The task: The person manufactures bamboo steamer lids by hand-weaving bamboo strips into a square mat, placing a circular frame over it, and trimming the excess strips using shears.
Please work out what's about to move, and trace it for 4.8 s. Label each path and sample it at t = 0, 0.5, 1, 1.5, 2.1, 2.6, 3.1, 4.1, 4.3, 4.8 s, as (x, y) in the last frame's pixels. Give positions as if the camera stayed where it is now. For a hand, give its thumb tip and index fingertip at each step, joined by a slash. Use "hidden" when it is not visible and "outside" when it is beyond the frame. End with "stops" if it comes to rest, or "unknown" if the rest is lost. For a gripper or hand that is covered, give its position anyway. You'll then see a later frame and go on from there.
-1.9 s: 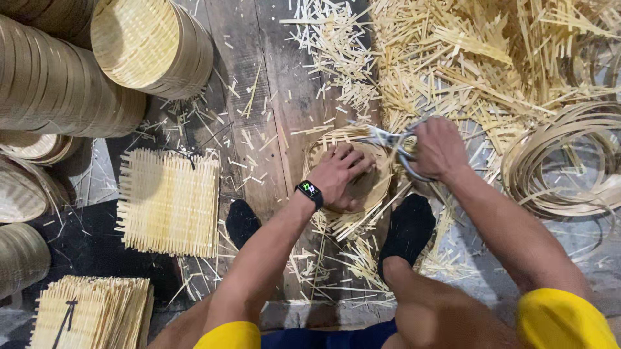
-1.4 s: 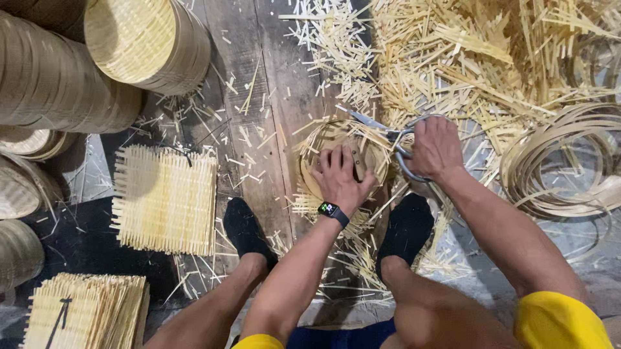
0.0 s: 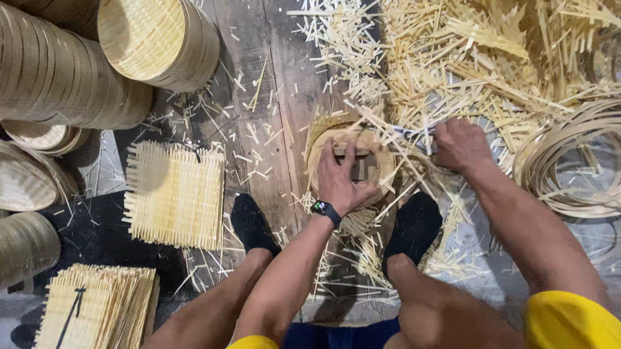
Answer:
large metal shears: (423, 135) (409, 135) (397, 131) (405, 141) (495, 109) (500, 111) stops
round wooden mold with handle: (353, 163) (358, 171) (354, 168) (353, 172) (358, 172) (368, 172) (366, 176) (365, 156) (362, 155) (391, 152)
round woven bamboo lid: (351, 165) (355, 168) (353, 169) (351, 173) (358, 173) (368, 172) (367, 177) (366, 159) (361, 156) (382, 147)
left hand: (375, 179)/(352, 135) (363, 199)/(375, 151) (379, 177)/(355, 140) (369, 198)/(374, 156) (341, 149)/(335, 137) (353, 138)/(342, 131) (327, 160)/(323, 159) (348, 189)/(351, 188) (335, 181)/(336, 177) (355, 152)/(358, 136)
right hand: (433, 141)/(443, 132) (423, 143)/(438, 130) (422, 140)/(431, 129) (430, 145)/(438, 136) (468, 135)/(503, 126) (395, 148)/(404, 153) (404, 169)/(407, 170) (396, 175)/(396, 181) (401, 166)/(411, 159) (383, 167)/(390, 153)

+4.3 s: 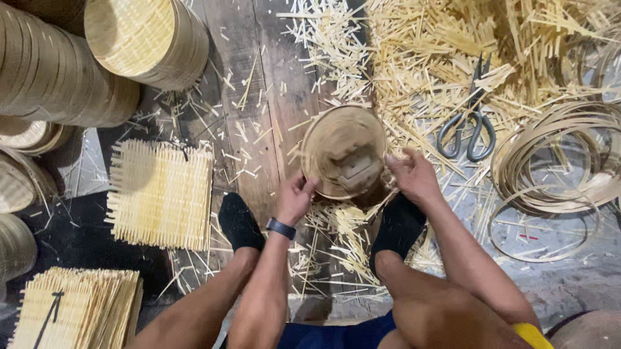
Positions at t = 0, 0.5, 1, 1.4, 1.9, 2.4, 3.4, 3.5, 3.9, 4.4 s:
round wooden mold with handle: (346, 154) (374, 150) (379, 165) (430, 162) (384, 159) (343, 135) stops
round woven bamboo lid: (343, 153) (361, 141) (335, 151) (307, 148) outside stops
square woven bamboo mat: (161, 194) (161, 194) (161, 194) (161, 194) (161, 194) (140, 196) (151, 194) (154, 194) (149, 186) (203, 144)
left hand: (320, 181)/(321, 177) (338, 150)/(341, 135) (287, 134)/(291, 131) (289, 173)/(289, 166) (347, 153)/(356, 153) (205, 185)/(180, 176) (206, 198)/(176, 187) (217, 202)/(182, 192) (196, 204)/(176, 185) (214, 194)/(218, 178)
right hand: (384, 165)/(394, 159) (366, 164)/(372, 151) (405, 170)/(385, 156) (467, 173)/(439, 153) (416, 161)/(392, 153) (379, 174)/(375, 174) (388, 176)/(382, 173) (389, 177)/(383, 175) (393, 176)/(386, 175) (407, 158)/(392, 159)

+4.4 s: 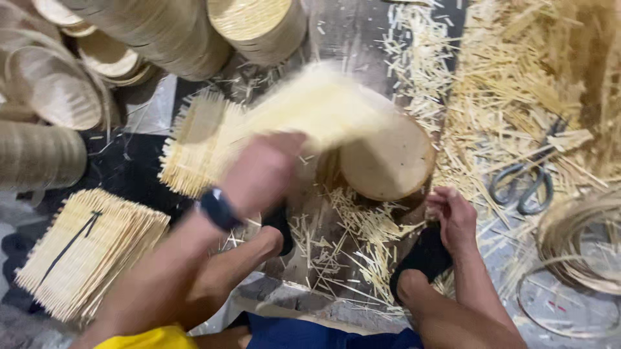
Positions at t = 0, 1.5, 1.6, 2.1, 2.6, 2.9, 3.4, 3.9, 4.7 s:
square woven bamboo mat: (310, 111) (396, 158) stops
thin bamboo hoop: (567, 301) (567, 301) (577, 298) outside (480, 257) (455, 265) (425, 245) (402, 175) (393, 164)
left hand: (288, 162)/(298, 148) (314, 148)/(301, 139) (306, 145)/(295, 137) (449, 185)/(453, 167) (444, 204)/(455, 207) (409, 167)/(398, 218) (396, 156)/(399, 197) (348, 113)/(349, 131) (346, 152)/(343, 147)
right hand: (454, 190)/(437, 188) outside outside outside (470, 241)/(477, 229) (410, 225)/(417, 221) (404, 194)/(415, 179) (486, 141)/(472, 173) (439, 168)/(448, 158)

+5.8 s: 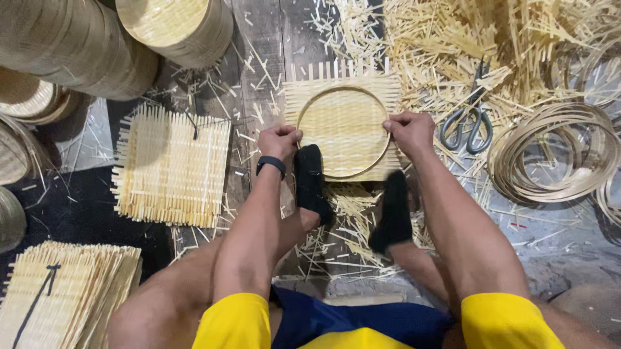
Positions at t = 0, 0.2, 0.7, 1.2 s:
left hand: (300, 133)/(295, 133) (299, 134)/(295, 133) (339, 95)/(338, 87) (338, 91)/(337, 91)
right hand: (387, 124)/(390, 121) (388, 127)/(390, 122) (323, 180)/(324, 142) (325, 182)/(322, 148)

